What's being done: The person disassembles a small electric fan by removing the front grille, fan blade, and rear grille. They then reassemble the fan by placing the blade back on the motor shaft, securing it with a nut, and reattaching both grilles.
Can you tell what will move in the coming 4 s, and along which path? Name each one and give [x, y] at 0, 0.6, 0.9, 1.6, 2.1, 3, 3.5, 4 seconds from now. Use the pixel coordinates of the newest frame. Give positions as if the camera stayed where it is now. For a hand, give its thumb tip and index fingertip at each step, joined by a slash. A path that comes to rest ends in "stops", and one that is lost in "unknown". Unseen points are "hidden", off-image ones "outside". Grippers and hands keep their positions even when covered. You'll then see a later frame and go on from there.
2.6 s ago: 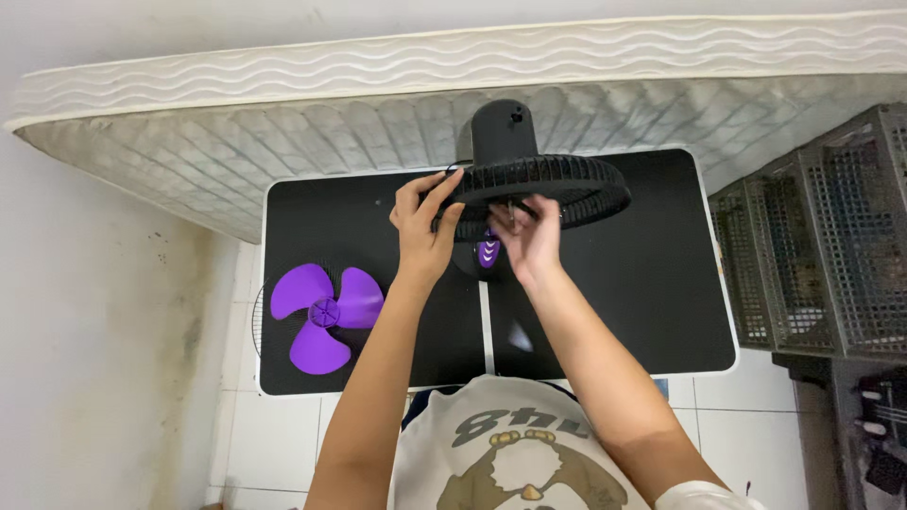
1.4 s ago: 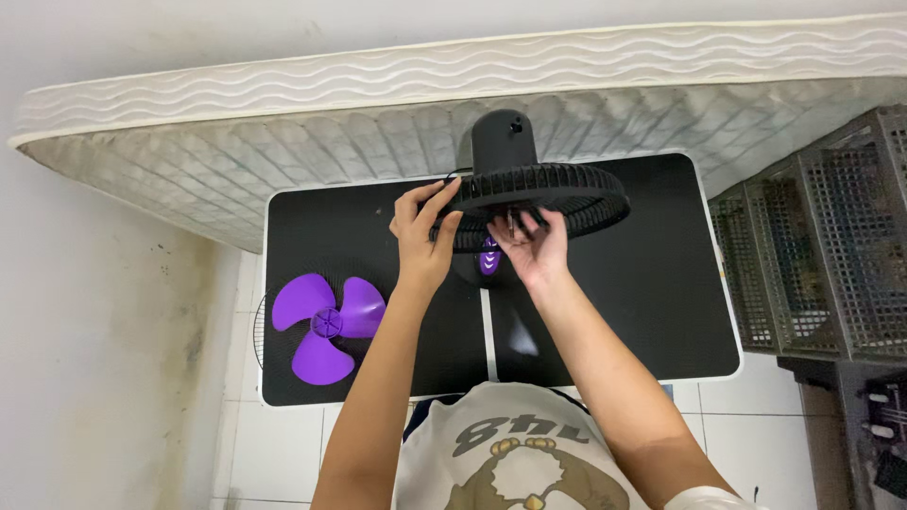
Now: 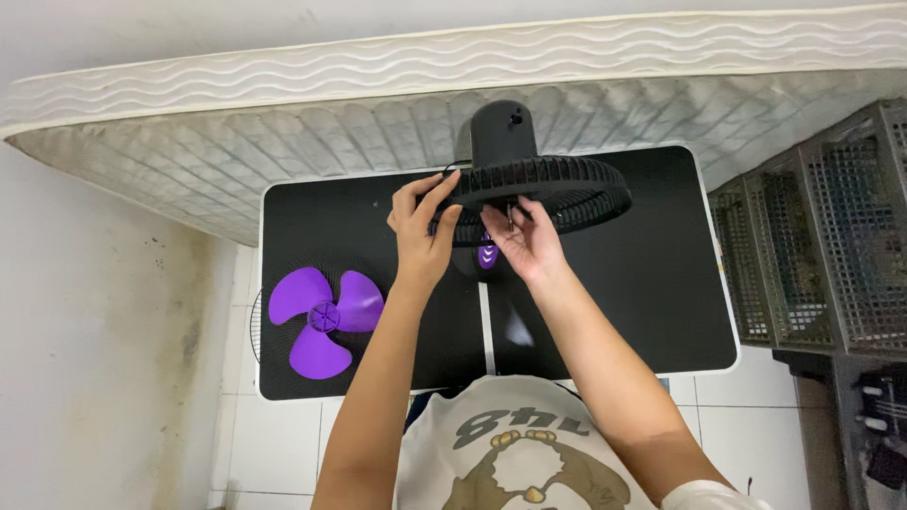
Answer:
black plastic locking nut: [513, 210] [511, 211] [520, 209] [523, 201] [506, 205] [515, 210] [506, 210] [494, 253]
right hand: [525, 198]/[498, 201] [522, 197]/[509, 195] [540, 202]/[501, 201] [550, 191]/[542, 212] [522, 197]/[502, 200] [537, 198]/[498, 205] [517, 201]/[512, 207] [509, 247]/[509, 257]

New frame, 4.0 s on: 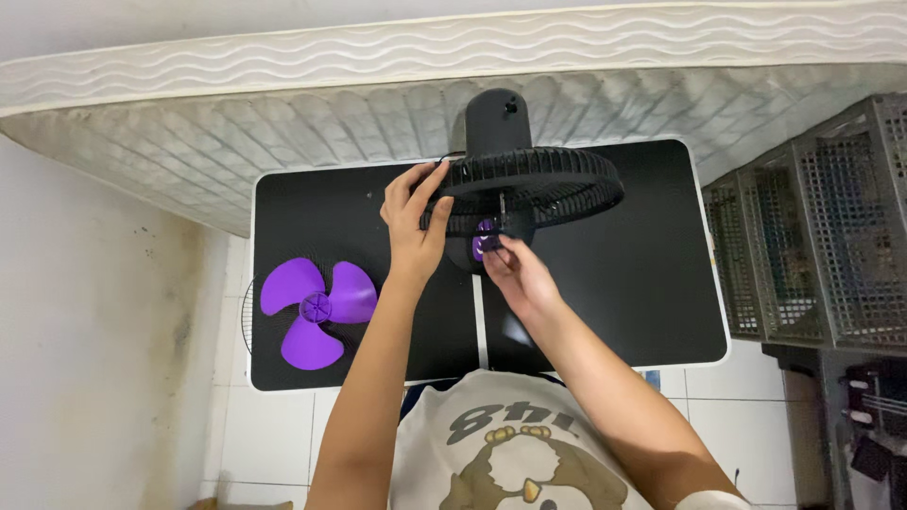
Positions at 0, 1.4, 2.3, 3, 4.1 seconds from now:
black plastic rear fan grille: [522, 188] [578, 197] [578, 197] [509, 213] [531, 269]
black plastic locking nut: [492, 242] [400, 334] hidden [359, 354] [359, 354]
left hand: [453, 197]/[444, 166] [333, 379]/[312, 375] [320, 344]/[301, 336] [407, 260]/[377, 218] [416, 313]/[413, 276]
right hand: [506, 237]/[505, 248] [374, 346]/[365, 331] [388, 316]/[387, 308] [589, 255]/[638, 224] [641, 270]/[640, 246]

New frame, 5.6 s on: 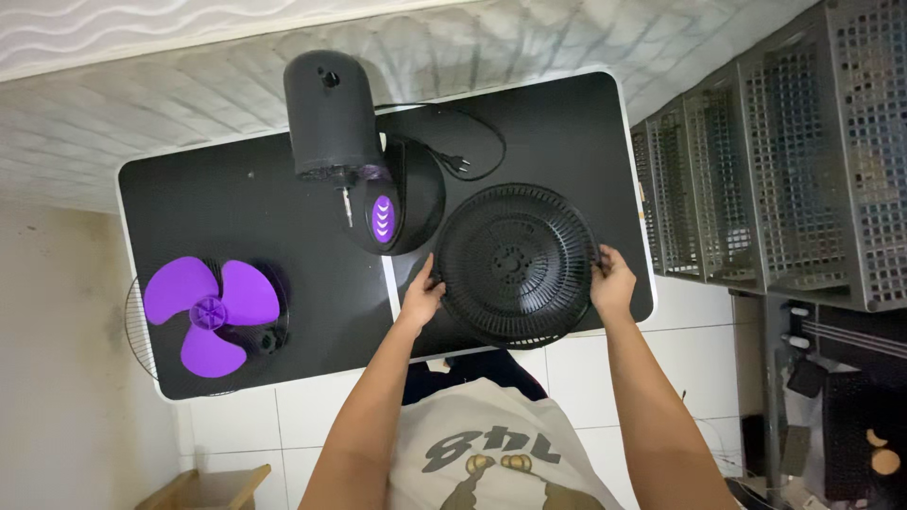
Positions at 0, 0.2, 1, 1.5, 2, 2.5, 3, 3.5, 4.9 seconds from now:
black plastic rear fan grille: [514, 264] [511, 262] [498, 281] [498, 281] [498, 281] [498, 281] [502, 263] [494, 287] [341, 219]
left hand: [443, 285]/[429, 253] [444, 282]/[429, 252] [296, 296]/[287, 275] [223, 305]/[219, 282] [297, 301]/[299, 278] [414, 293]/[397, 266] [449, 283]/[421, 255] [424, 310]/[394, 282] [229, 239]/[226, 212]
right hand: [594, 262]/[600, 243] [592, 263]/[598, 244] [451, 297]/[455, 264] [402, 301]/[407, 274] [463, 298]/[472, 278] [566, 278]/[578, 263] [565, 265]/[586, 241] [570, 264]/[591, 276] [452, 205]/[465, 192]

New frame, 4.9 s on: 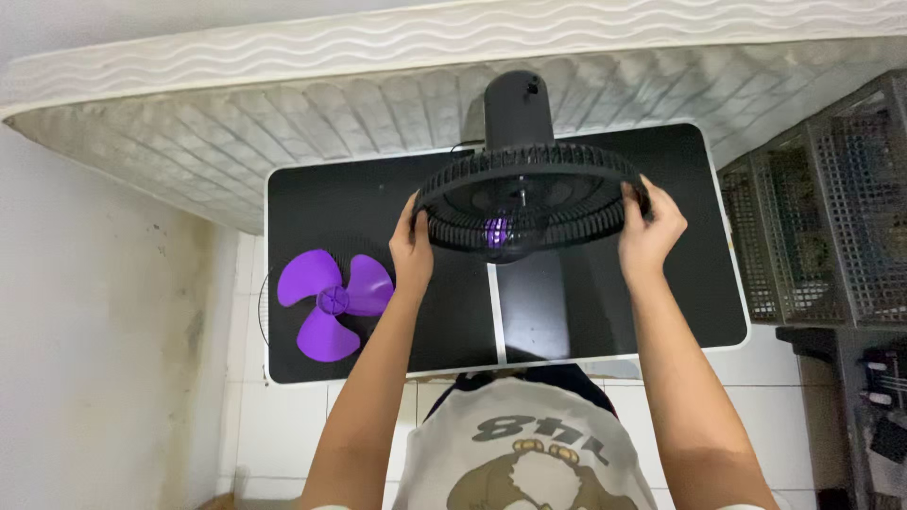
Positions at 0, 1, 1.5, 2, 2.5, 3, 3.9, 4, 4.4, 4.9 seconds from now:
black plastic rear fan grille: [527, 195] [515, 179] [512, 176] [512, 176] [507, 172] [493, 169] [492, 176] [495, 176] [496, 179] [525, 175]
left hand: [422, 213]/[419, 193] [410, 199]/[406, 176] [409, 195]/[402, 171] [411, 194]/[400, 173] [395, 218]/[365, 196] [436, 41]/[473, 42] [497, 93]/[483, 78] [494, 91]/[481, 78] [507, 105]/[490, 60] [499, 163]/[525, 129]
right hand: [627, 183]/[638, 174] [616, 169]/[624, 158] [610, 163]/[614, 148] [603, 164]/[610, 149] [590, 169]/[621, 124] [544, 152]/[532, 111] [555, 168]/[556, 127] [557, 161]/[563, 123] [565, 174]/[574, 134] [563, 175]/[582, 136]

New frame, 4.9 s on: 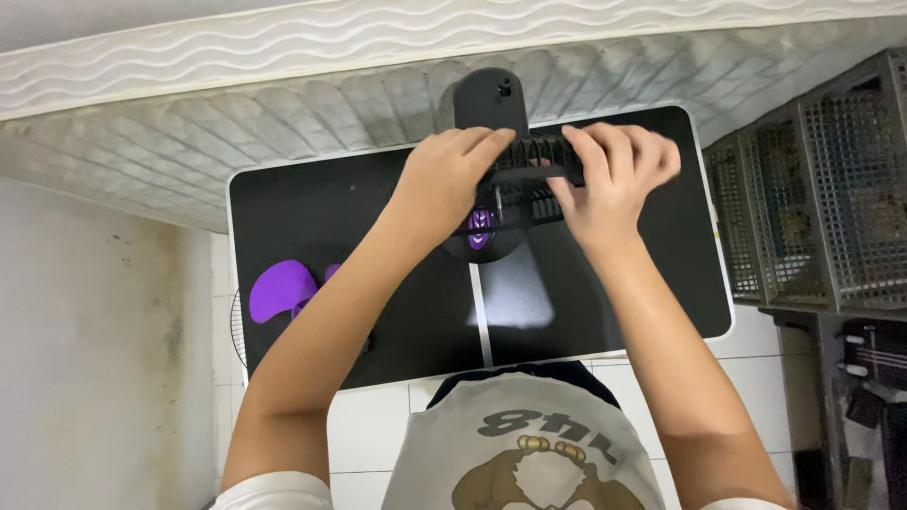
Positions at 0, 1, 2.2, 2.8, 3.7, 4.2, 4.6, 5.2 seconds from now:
black plastic rear fan grille: [510, 178] [536, 173] [525, 171] [534, 176] [533, 177] [504, 185] stops
left hand: [482, 167]/[508, 129] [475, 166]/[491, 136] [483, 75]/[482, 39] [509, 120]/[515, 56] [493, 107]/[495, 55] [361, 147]/[359, 136] [333, 360]/[336, 354] [316, 433]/[311, 424]
right hand: [552, 175]/[571, 135] [505, 198]/[507, 207] [503, 171]/[544, 167] [497, 167]/[562, 151] [497, 174]/[558, 163] [498, 187]/[532, 184] [431, 292]/[446, 296] [372, 370]/[359, 347]

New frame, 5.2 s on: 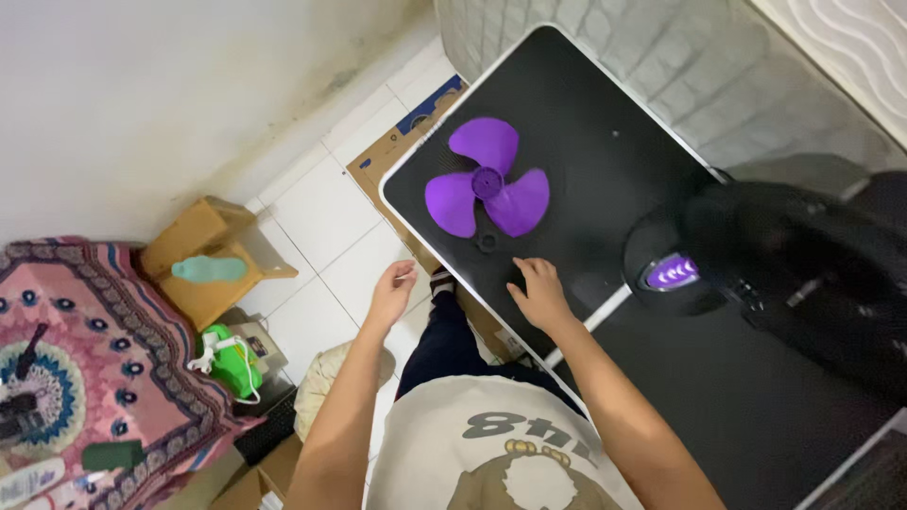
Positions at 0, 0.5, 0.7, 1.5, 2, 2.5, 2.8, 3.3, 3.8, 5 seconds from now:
black plastic locking nut: [488, 242] [503, 253] [507, 258] [660, 330] [714, 308] [724, 281] [715, 282] [745, 293] [727, 283] [730, 279]
purple three-blade fan propeller: [488, 183] [512, 196] [511, 196] [572, 186] stops
left hand: [416, 272]/[414, 261] [452, 239]/[441, 214] [449, 242]/[441, 220] [534, 222]/[536, 213] [715, 305]/[717, 304] [740, 276]/[725, 277] [835, 140]/[826, 142] outside outside/[895, 214] outside
right hand: [510, 285]/[517, 258] [498, 259]/[500, 230] [499, 261]/[508, 233] [664, 309]/[722, 319] [757, 299]/[819, 309] [752, 287]/[806, 294] [753, 265]/[802, 288] [794, 274]/[803, 300] [821, 298]/[770, 281] [815, 315]/[768, 277]

